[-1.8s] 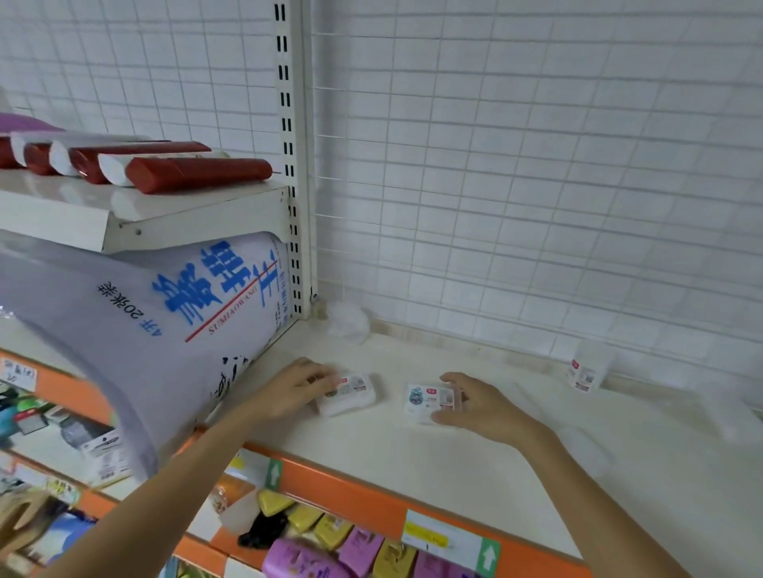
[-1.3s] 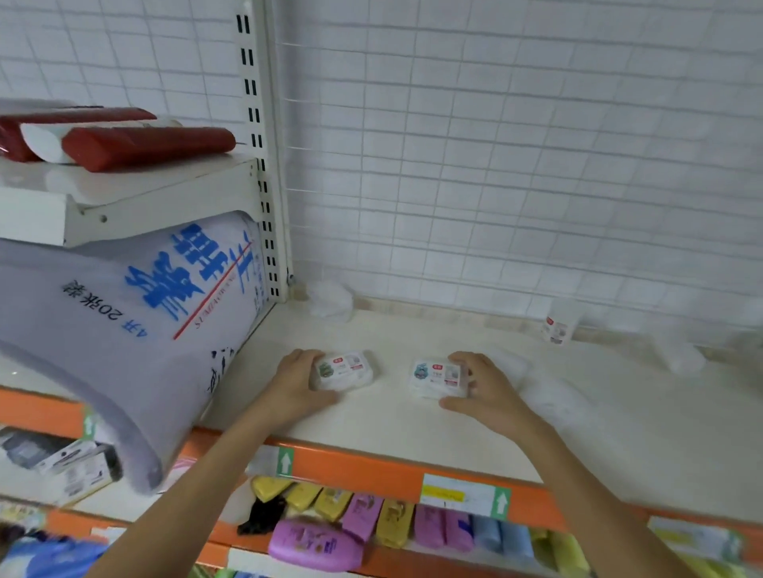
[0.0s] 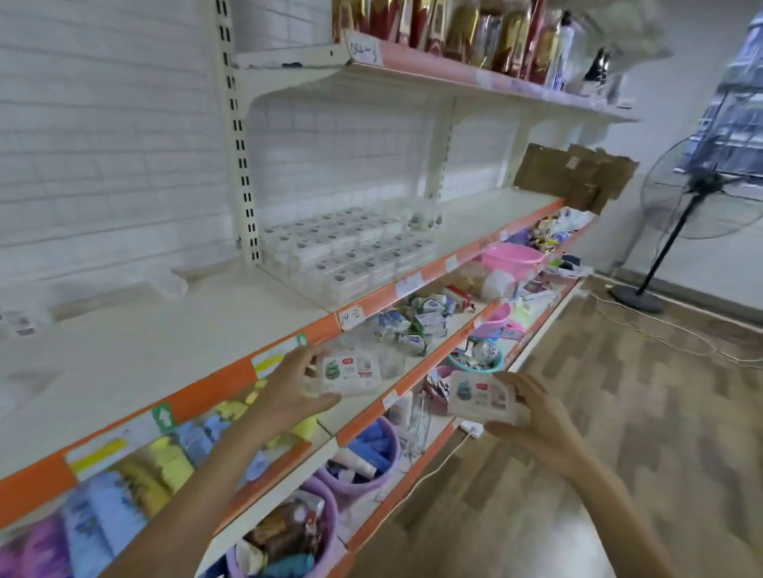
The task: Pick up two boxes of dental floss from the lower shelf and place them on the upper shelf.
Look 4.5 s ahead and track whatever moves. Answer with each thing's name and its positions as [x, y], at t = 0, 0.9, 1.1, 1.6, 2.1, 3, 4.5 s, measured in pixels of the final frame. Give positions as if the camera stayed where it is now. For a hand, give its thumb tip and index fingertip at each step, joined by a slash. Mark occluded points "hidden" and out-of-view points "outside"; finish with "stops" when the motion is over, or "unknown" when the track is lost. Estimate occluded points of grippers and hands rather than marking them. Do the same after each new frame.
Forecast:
clear dental floss box: [351, 371] [391, 224] [388, 231] [384, 237] [376, 241] hidden hidden
clear dental floss box: [483, 397] [461, 241] [434, 228] [414, 225] [411, 225] [435, 214] hidden
left hand: [339, 399]/[332, 353] [394, 234]/[379, 215] [393, 239]/[374, 223] [387, 246]/[371, 232] [379, 252]/[366, 238] [407, 262]/[372, 267] outside
right hand: [483, 431]/[488, 375] [464, 260]/[462, 230] [437, 243]/[431, 221] [413, 241]/[406, 224] [410, 244]/[402, 227] [418, 243]/[403, 228] [121, 343]/[84, 327]

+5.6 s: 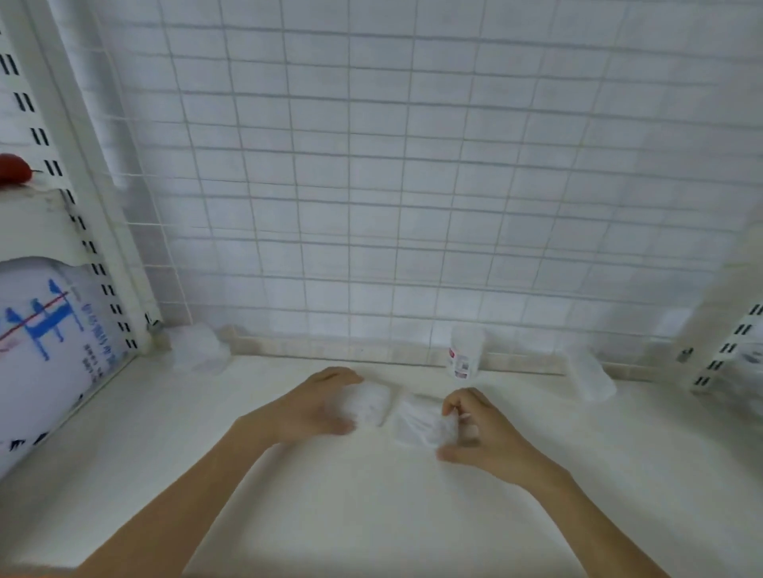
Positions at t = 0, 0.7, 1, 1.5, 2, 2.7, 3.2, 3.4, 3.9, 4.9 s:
clear dental floss box: [364, 403] [350, 406] [358, 417] [363, 423] [379, 415] outside outside outside outside outside
clear dental floss box: [426, 422] [454, 431] [450, 427] [440, 424] [536, 467] hidden hidden hidden outside outside
left hand: [360, 429]/[368, 379] [325, 375]/[327, 397] [343, 382]/[336, 410] [346, 451]/[362, 398] [368, 450]/[375, 391] outside outside outside outside outside
right hand: [437, 456]/[444, 419] [467, 399]/[463, 409] [474, 399]/[465, 407] [439, 458]/[447, 382] [515, 500]/[541, 435] unknown

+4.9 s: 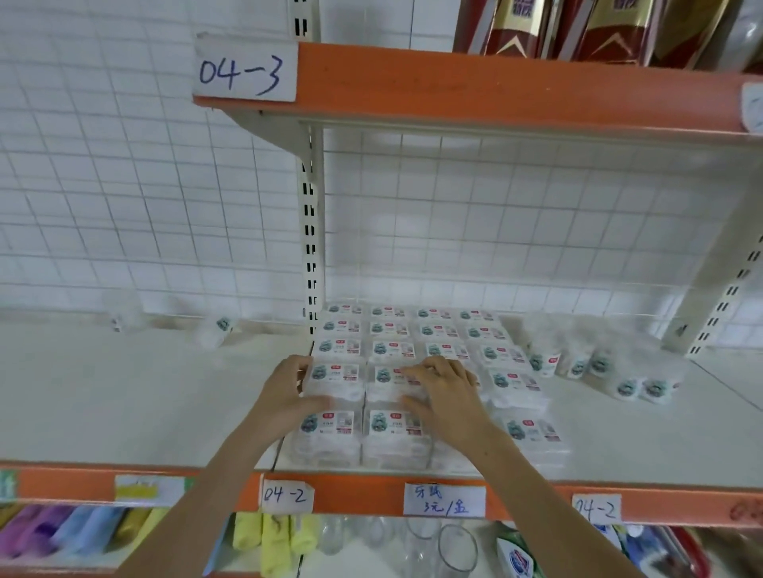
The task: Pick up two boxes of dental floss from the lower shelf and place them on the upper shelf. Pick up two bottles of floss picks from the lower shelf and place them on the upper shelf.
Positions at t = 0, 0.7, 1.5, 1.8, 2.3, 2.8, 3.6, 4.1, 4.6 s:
small floss pick bottle: [124, 311] [124, 311] [124, 311] [124, 311] [124, 311] [124, 311] [124, 309] [108, 314] [104, 310]
small floss pick bottle: [216, 330] [216, 330] [216, 330] [216, 330] [216, 330] [216, 330] [212, 320] [172, 322] [163, 332]
left hand: [336, 403]/[319, 363] [257, 476]/[260, 442] outside outside outside [32, 334]/[35, 313] [121, 327]/[118, 318] [114, 325]/[102, 311] [107, 324]/[97, 302]
right hand: [401, 395]/[399, 365] [461, 508]/[456, 453] outside outside [17, 452]/[28, 421] [185, 322]/[206, 304] [190, 323]/[217, 309] [165, 301]/[167, 312] [143, 307]/[165, 317]

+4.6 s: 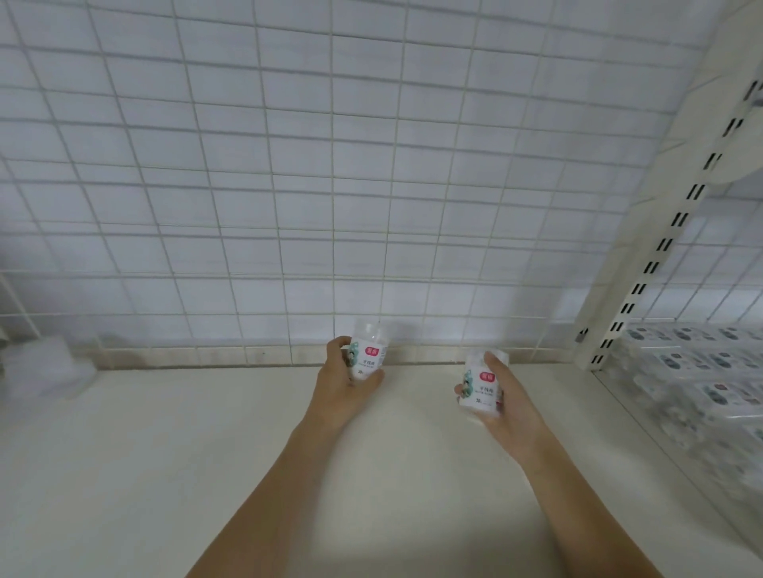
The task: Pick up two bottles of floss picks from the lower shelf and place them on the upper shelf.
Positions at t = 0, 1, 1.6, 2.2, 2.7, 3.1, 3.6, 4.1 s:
small floss pick bottle: [367, 352] [577, 429] outside outside outside outside outside outside
small floss pick bottle: [483, 383] [748, 508] hidden outside outside outside outside outside
left hand: [379, 372]/[355, 341] [620, 420]/[592, 410] outside outside outside outside outside outside
right hand: [478, 357]/[468, 360] outside/[748, 456] unknown

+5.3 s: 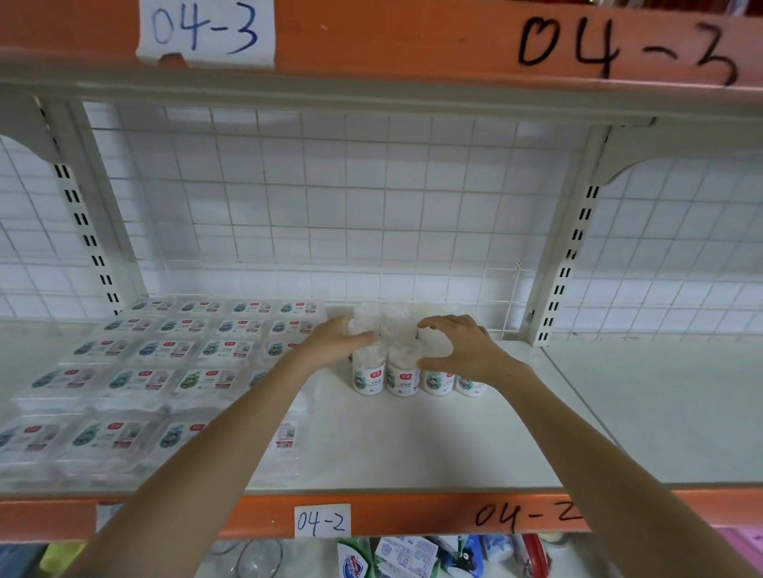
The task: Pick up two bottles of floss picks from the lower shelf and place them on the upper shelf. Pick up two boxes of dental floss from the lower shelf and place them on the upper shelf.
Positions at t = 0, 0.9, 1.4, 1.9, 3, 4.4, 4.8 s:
left hand: [377, 332]/[358, 317] [371, 350]/[374, 338] [293, 407]/[291, 385] outside unknown
right hand: [416, 361]/[417, 323] [406, 360]/[402, 341] [476, 460]/[481, 422] outside outside outside outside

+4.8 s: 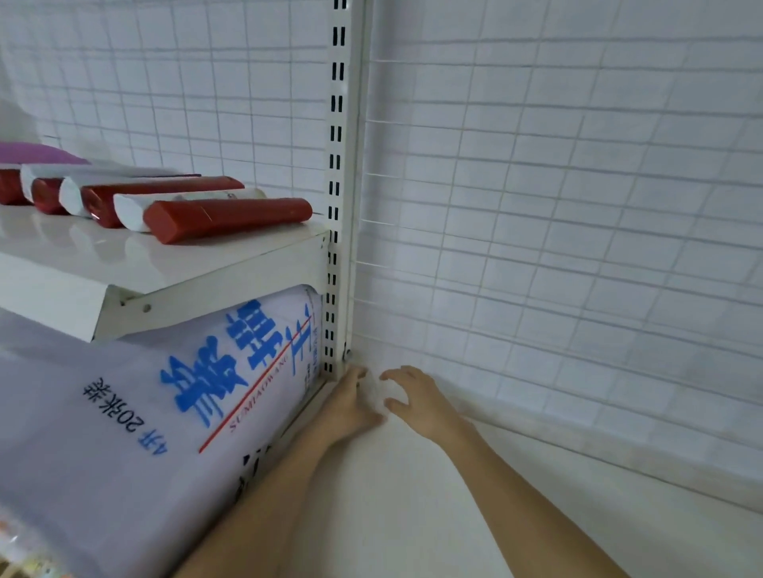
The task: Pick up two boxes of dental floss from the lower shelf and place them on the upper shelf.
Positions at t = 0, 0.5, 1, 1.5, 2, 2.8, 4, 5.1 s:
clear dental floss box: [367, 387] [376, 392] [411, 409] [429, 449] [445, 446] outside hidden hidden
clear dental floss box: [385, 392] [395, 399] [491, 440] [524, 469] [542, 489] hidden hidden hidden
left hand: [385, 418]/[368, 373] [395, 419]/[378, 380] [402, 422]/[398, 396] [419, 402]/[417, 430] [434, 474]/[435, 422] outside unknown
right hand: [385, 399]/[379, 377] [392, 409]/[388, 379] [518, 419]/[504, 425] [548, 444]/[536, 455] [546, 524]/[547, 465] unknown

